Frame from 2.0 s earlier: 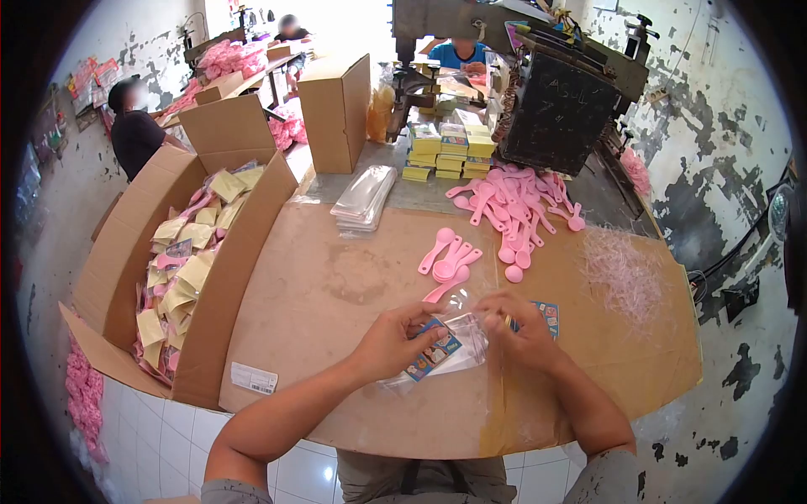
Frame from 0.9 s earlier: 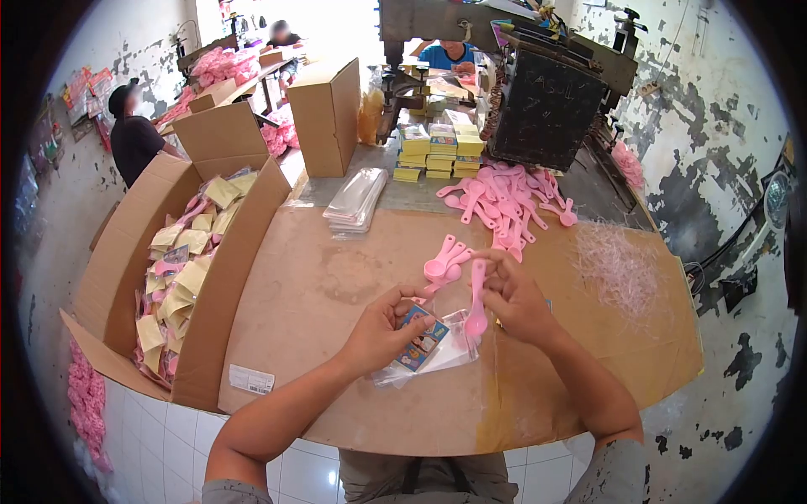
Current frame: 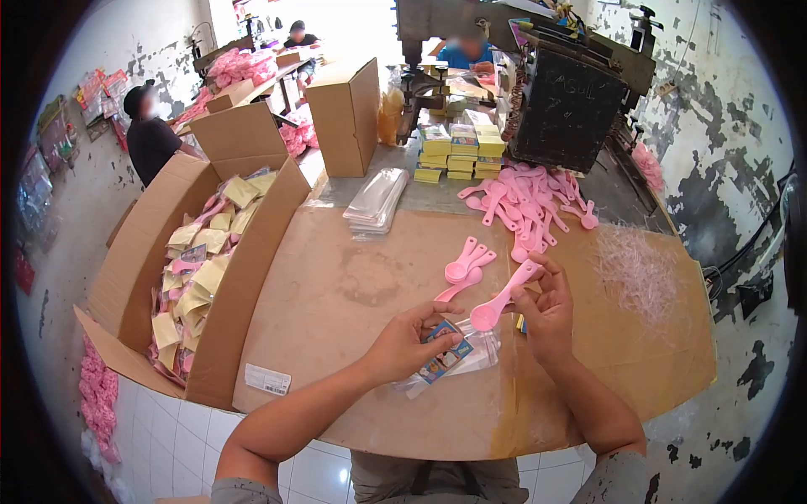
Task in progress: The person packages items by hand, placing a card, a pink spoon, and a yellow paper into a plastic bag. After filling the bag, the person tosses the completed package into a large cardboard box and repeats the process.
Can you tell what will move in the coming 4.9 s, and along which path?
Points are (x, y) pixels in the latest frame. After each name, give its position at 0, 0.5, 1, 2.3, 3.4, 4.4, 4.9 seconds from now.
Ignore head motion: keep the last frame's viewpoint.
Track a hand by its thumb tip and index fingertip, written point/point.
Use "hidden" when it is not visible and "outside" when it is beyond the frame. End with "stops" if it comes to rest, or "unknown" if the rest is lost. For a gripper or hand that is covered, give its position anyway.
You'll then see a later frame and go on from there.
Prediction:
blue printed card with yellow back: (444, 352) (445, 359) (451, 358) (461, 379) (451, 363) (452, 356) (460, 356)
clear plastic bag: (440, 355) (442, 361) (451, 356) (464, 368) (451, 360) (452, 355) (460, 355)
pink plastic spoon: (502, 297) (492, 309) (452, 351) hidden hidden hidden hidden
left hand: (458, 339)/(461, 313) (461, 339)/(469, 319) (461, 336)/(468, 316) (464, 348)/(479, 324) (450, 323)/(461, 308) (445, 317)/(443, 290) (449, 322)/(458, 314)
right hand: (515, 289)/(529, 253) (501, 303)/(510, 268) (490, 314)/(486, 293) (497, 328)/(488, 317) (670, 275)/(663, 273) (464, 335)/(455, 314) (477, 328)/(472, 315)

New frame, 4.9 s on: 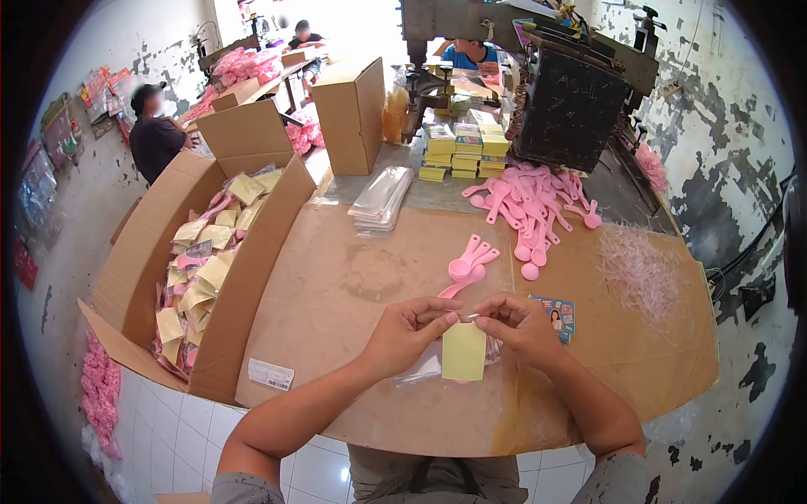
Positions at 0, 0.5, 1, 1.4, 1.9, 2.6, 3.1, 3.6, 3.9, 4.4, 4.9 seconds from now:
blue printed card with yellow back: (463, 352) (469, 349) (469, 345) (468, 348) (468, 334) hidden hidden hidden hidden hidden hidden
blue printed card with yellow back: (556, 319) (556, 319) (556, 319) (556, 319) (556, 319) (549, 316) (505, 330) (487, 350) (490, 346) (501, 288) (490, 320)
clear plastic bag: hidden hidden hidden hidden hidden (454, 345) (446, 350) (442, 343) (438, 341) (441, 337) (438, 344)
left hand: (452, 317)/(461, 309) (455, 319)/(464, 312) (448, 321)/(462, 311) (452, 319)/(461, 313) (452, 304)/(461, 290) (452, 334)/(451, 315) (451, 330)/(450, 319) (438, 303)/(439, 290) (447, 313)/(450, 292) (445, 313)/(448, 295) (450, 327)/(455, 302)
right hand: (480, 323)/(475, 311) (484, 320)/(480, 312) (492, 316)/(483, 310) (489, 321)/(482, 314) (485, 333)/(476, 317) (564, 311)/(565, 296) (521, 330)/(518, 318) (501, 344)/(491, 336) (504, 344)/(495, 332) (521, 285)/(515, 267) (507, 311)/(497, 299)

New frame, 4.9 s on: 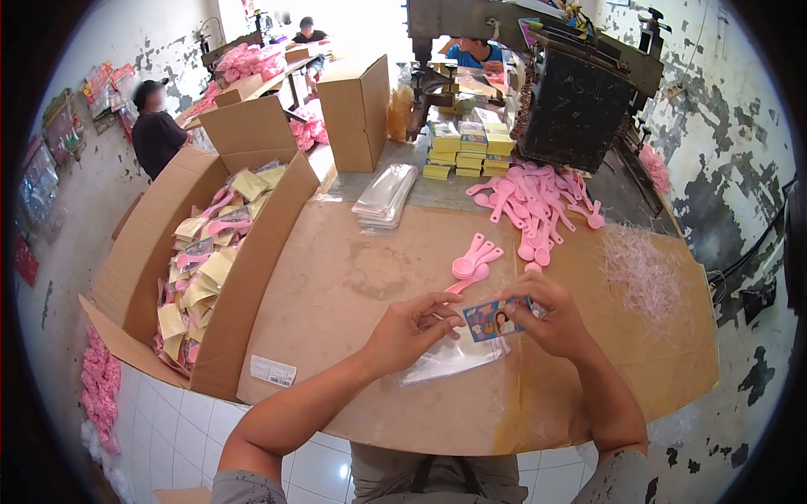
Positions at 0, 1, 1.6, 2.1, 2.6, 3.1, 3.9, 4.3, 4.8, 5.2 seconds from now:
blue printed card with yellow back: (494, 319) (448, 342) (437, 338) (439, 332) (441, 340) (449, 342) (470, 340) (456, 346) (448, 351) (436, 356)
clear plastic bag: (441, 343) (446, 344) (433, 342) (438, 334) (435, 346) (436, 353) (468, 336) (456, 347) (450, 351) (440, 354)
pink plastic spoon: hidden (485, 260) (483, 270) (485, 267) (478, 300) (462, 321) (471, 322) (451, 370) (444, 378) (439, 379)
left hand: (454, 326)/(459, 301) (454, 323)/(459, 303) (448, 308)/(450, 301) (446, 303)/(449, 293) (450, 312)/(456, 301) (452, 322)/(463, 310) (457, 348)/(469, 312) (451, 325)/(462, 311) (445, 316)/(456, 301) (442, 320)/(449, 289)
right hand: (511, 310)/(502, 298) (495, 308)/(486, 300) (491, 279)/(484, 262) (508, 274)/(505, 263) (502, 296)/(493, 287) (494, 309)/(477, 303) (498, 311)/(491, 301) (482, 303)/(477, 289) (469, 297)/(466, 283) (461, 301)/(458, 285)

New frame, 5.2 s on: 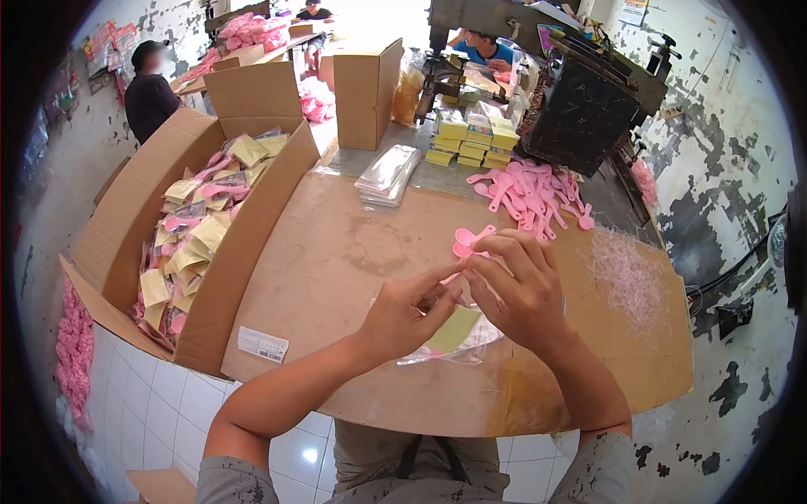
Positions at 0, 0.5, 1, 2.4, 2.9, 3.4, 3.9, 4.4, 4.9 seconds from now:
blue printed card with yellow back: (453, 329) (453, 329) (448, 317) (465, 316) (466, 318) (466, 311) (285, 148) hidden hidden
clear plastic bag: (453, 329) (453, 329) (448, 318) (466, 320) (467, 323) (467, 313) (290, 145) hidden hidden
pink plastic spoon: (450, 353) (442, 356) (448, 348) (468, 349) (467, 350) (470, 343) (318, 120) hidden hidden
blue printed card with yellow back: (553, 305) (553, 305) (553, 305) (553, 305) (553, 305) (553, 305) (553, 305) (555, 296) (521, 297)
left hand: (452, 297)/(461, 266) (454, 296)/(462, 265) (448, 282)/(451, 260) (455, 290)/(462, 283) (448, 284)/(461, 287) (452, 289)/(461, 277) (331, 192)/(338, 177) (451, 330)/(453, 313) (453, 303)/(449, 292)
right hand: (476, 278)/(477, 261) (543, 246)/(546, 247) (648, 289)/(652, 265) (491, 296)/(483, 289) (496, 295)/(484, 294) (484, 310)/(477, 284) (537, 283)/(536, 258) (551, 296)/(556, 281) (515, 313)/(512, 295)

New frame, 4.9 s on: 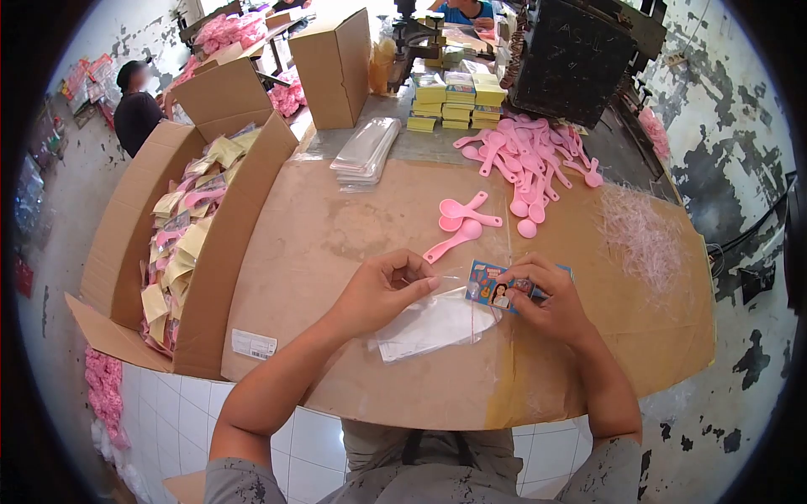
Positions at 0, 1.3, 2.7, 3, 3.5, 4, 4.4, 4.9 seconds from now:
blue printed card with yellow back: (497, 286) (435, 300) (423, 369) (431, 360) (445, 342) (434, 354) (438, 338) (445, 326)
clear plastic bag: (426, 312) (423, 313) (418, 362) (458, 325) (441, 336) (431, 353) (435, 338) (444, 327)
pink plastic spoon: (468, 213) (461, 214) (426, 354) (486, 315) (456, 355) (431, 384) (438, 371) (452, 360)
left hand: (434, 287)/(431, 275) (439, 289)/(444, 261) (444, 327)/(468, 297) (453, 340)/(465, 275) (449, 315)/(460, 271) (446, 318)/(451, 289) (440, 301)/(447, 270) (440, 287)/(447, 269)
right hand: (510, 294)/(504, 272) (476, 218)/(474, 208) (473, 335)/(460, 324) (500, 288)/(494, 278) (467, 284)/(462, 259) (447, 287)/(445, 274) (641, 235)/(637, 233) (563, 272)/(557, 245)

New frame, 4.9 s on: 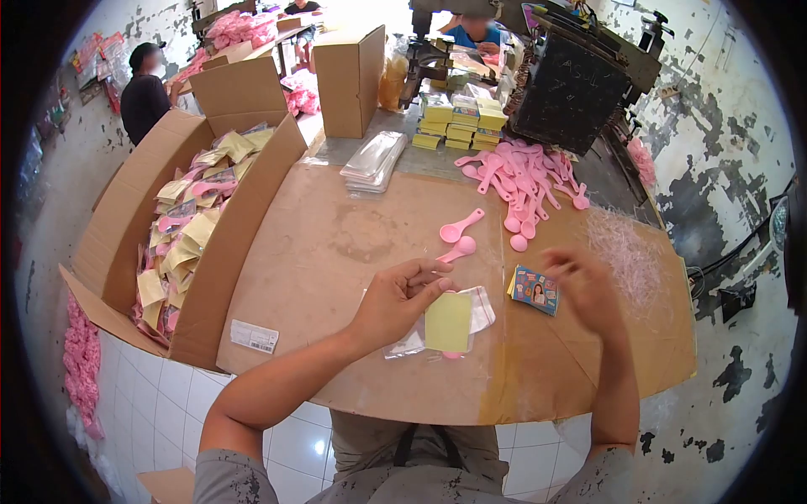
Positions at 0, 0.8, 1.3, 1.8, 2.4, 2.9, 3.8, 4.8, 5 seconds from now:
blue printed card with yellow back: (448, 321) (455, 319) (456, 318) (456, 322) (458, 316) (460, 317) (321, 174) hidden hidden
clear plastic bag: (448, 321) (457, 319) (456, 320) (456, 322) (458, 316) (460, 318) (334, 176) hidden hidden
pink plastic spoon: (451, 354) (456, 351) (455, 352) (454, 354) (458, 348) (462, 350) (371, 178) hidden hidden
left hand: (445, 286)/(450, 271) (448, 292)/(454, 282) (446, 292)/(453, 286) (447, 298)/(453, 292) (445, 291)/(455, 281) (445, 291)/(453, 285) (313, 194)/(323, 176) unknown
right hand: (553, 278)/(548, 254) (476, 295)/(467, 285) (479, 291)/(470, 285) (480, 299)/(471, 292) (486, 291)/(477, 284) (485, 295)/(476, 290) (509, 289)/(504, 260) (531, 282)/(530, 266) (527, 284)/(526, 268)

